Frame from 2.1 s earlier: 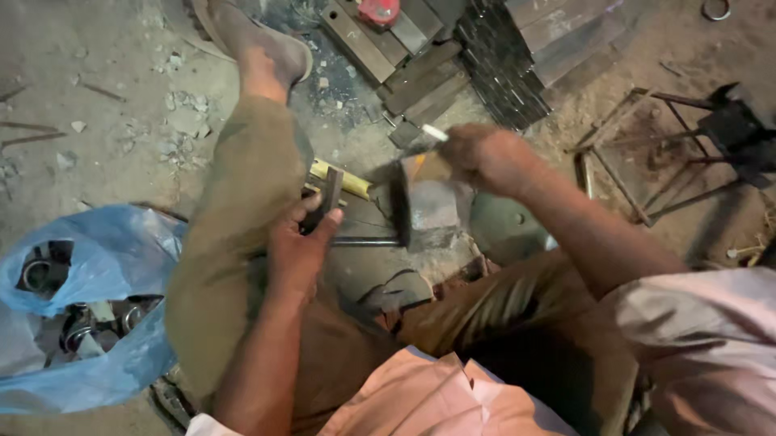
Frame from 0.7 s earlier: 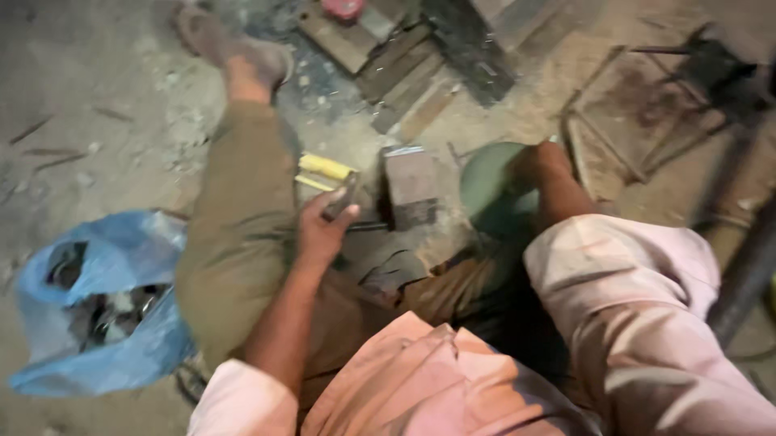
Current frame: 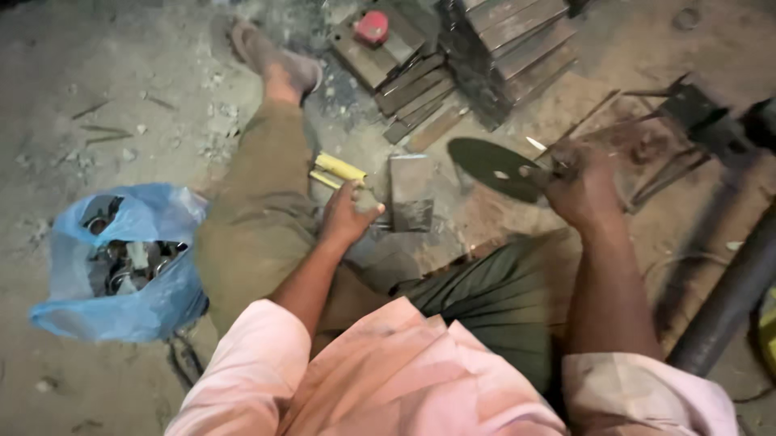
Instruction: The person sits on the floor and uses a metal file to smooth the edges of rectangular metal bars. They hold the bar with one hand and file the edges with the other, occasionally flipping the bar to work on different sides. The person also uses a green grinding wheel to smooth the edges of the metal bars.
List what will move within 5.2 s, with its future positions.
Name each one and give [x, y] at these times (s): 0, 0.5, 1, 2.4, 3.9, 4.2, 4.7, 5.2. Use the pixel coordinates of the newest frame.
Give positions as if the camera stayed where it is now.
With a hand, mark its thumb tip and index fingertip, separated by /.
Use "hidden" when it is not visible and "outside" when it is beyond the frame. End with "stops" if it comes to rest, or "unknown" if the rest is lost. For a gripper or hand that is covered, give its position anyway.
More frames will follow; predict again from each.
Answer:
green grinding wheel: [498, 171] [403, 173] [402, 176] [401, 170] stops
white chalk stick: [536, 144] [510, 163] [466, 175] [449, 190] [445, 206] [446, 192] [442, 204] [439, 205]
grey metal template piece: [364, 201] [391, 256] stops
left hand: [381, 210]/[358, 184] [362, 188]/[367, 176] [368, 178]/[337, 169] [422, 167]/[422, 144] stops
right hand: [530, 171]/[545, 165] [492, 176]/[488, 174] [470, 191]/[467, 188] [440, 218]/[448, 191] [447, 230]/[440, 208] [449, 213]/[445, 196] [448, 222]/[443, 209] [446, 233]/[436, 209]

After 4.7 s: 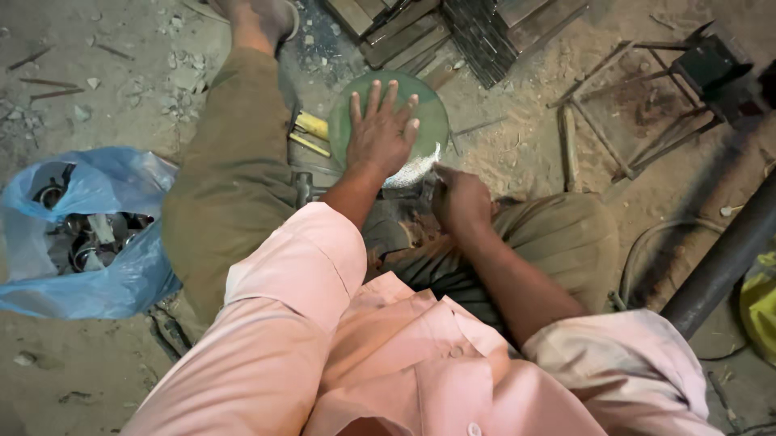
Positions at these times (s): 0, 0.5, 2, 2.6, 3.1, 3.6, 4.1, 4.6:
right hand: [441, 185]/[435, 171] [439, 197]/[427, 171] [433, 183]/[432, 163] [438, 183]/[443, 169] [445, 179]/[441, 162] [446, 174]/[443, 156] stops

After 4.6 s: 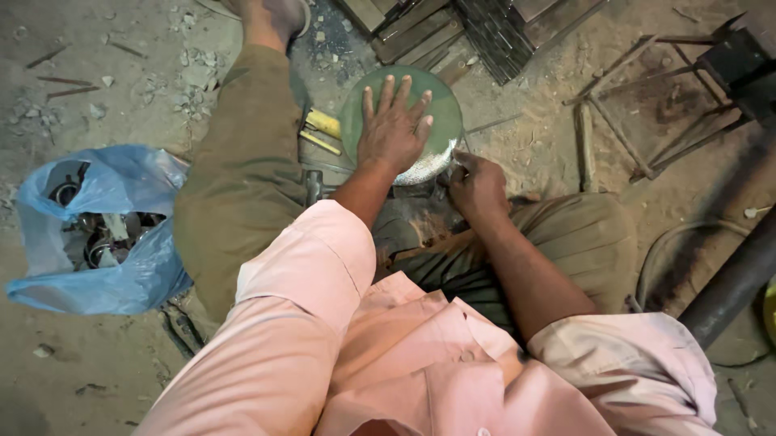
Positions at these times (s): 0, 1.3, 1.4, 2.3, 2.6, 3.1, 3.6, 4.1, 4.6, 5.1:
right hand: [461, 168]/[456, 151] [461, 166]/[456, 149] [461, 168]/[457, 150] [455, 164]/[452, 148] [463, 167]/[458, 152] [453, 165]/[461, 152] [449, 180]/[449, 166] [455, 163]/[457, 146] [458, 169]/[457, 147] [452, 166]/[451, 147]

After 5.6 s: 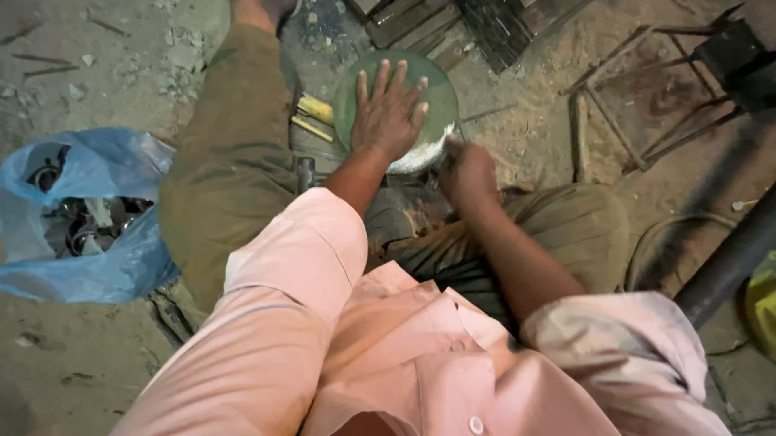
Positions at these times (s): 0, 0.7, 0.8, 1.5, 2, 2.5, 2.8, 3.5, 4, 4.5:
right hand: [447, 160]/[442, 143] [443, 151]/[444, 136] [452, 151]/[451, 134] [445, 164]/[444, 150] [453, 152]/[450, 135] [439, 168]/[442, 147] [445, 162]/[444, 139] [448, 159]/[449, 140] [442, 163]/[445, 148] [460, 150]/[456, 136]

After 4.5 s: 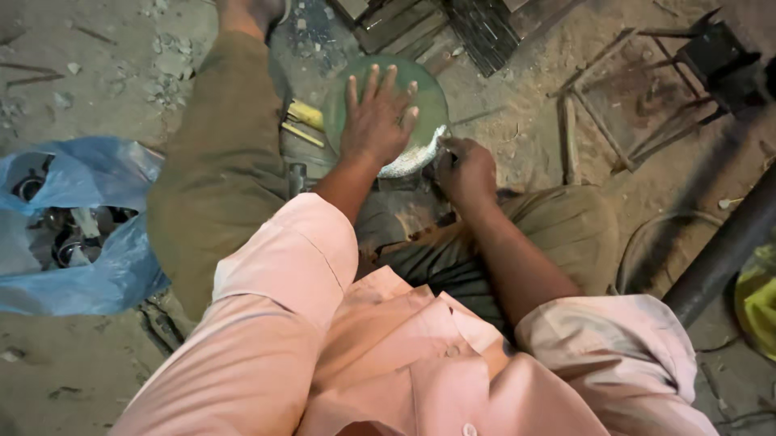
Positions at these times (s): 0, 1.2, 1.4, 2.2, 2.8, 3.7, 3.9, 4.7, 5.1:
green grinding wheel: [386, 116] [386, 116] [386, 116] [386, 116] [388, 112] [482, 140] [515, 110] [480, 172] [479, 180]
white chalk stick: [441, 138] [430, 154] [441, 136] [442, 135] [503, 122] [561, 114] [614, 106] [596, 94] [576, 92]
left hand: [412, 112]/[412, 84] [413, 108]/[412, 82] [412, 111]/[411, 85] [413, 111]/[412, 84] [357, 110]/[323, 86] [432, 162]/[440, 145] [473, 117]/[471, 105] [449, 191]/[448, 177] [349, 162]/[345, 157]
right hand: [447, 154]/[443, 140] [430, 176]/[430, 155] [441, 156]/[444, 141] [444, 149]/[445, 140] [500, 136]/[501, 136] [553, 130]/[552, 127] [597, 120]/[599, 117] [580, 106]/[584, 108] [565, 110]/[568, 110]

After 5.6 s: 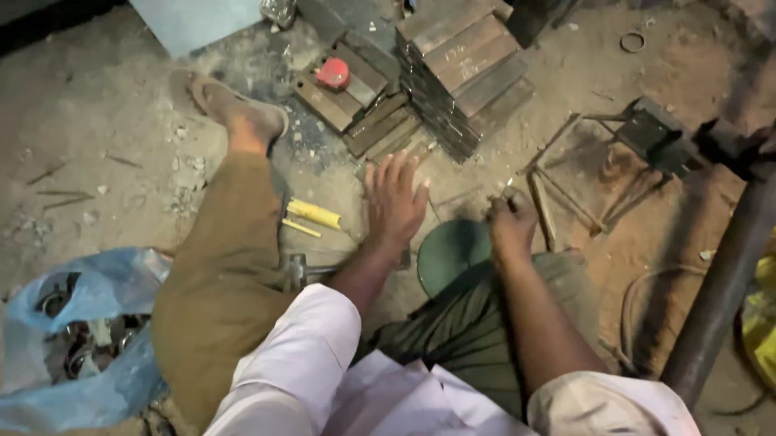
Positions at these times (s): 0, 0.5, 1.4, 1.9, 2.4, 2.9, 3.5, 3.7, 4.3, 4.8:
white chalk stick: [508, 194] [501, 210] [496, 211] [490, 197] [487, 201] [483, 205] [478, 207] [477, 204] [385, 253] [423, 208]
grey metal template piece: [340, 307] [340, 307] [340, 307] [340, 307] [340, 307] [340, 307] [345, 291] [347, 302] [368, 344] [374, 278]
rectangular steel bar: [430, 17] [430, 17] [457, 18] [377, 116] [384, 230] stops
left hand: [426, 182]/[413, 157] [413, 52]/[417, 13] [426, 41]/[432, 27] [342, 142]/[352, 135] [350, 246]/[357, 226] [333, 272]/[324, 262] [340, 285]/[338, 275] [345, 287]/[349, 277] [381, 301]/[383, 279] [361, 260]/[351, 230]
right hand: [497, 199]/[495, 195] [484, 208]/[487, 211] [481, 212]/[485, 204] [478, 199]/[482, 203] [474, 203]/[476, 194] [468, 209]/[471, 200] [462, 207]/[465, 200] [465, 207]/[466, 205] [381, 280]/[386, 265] [413, 223]/[418, 236]

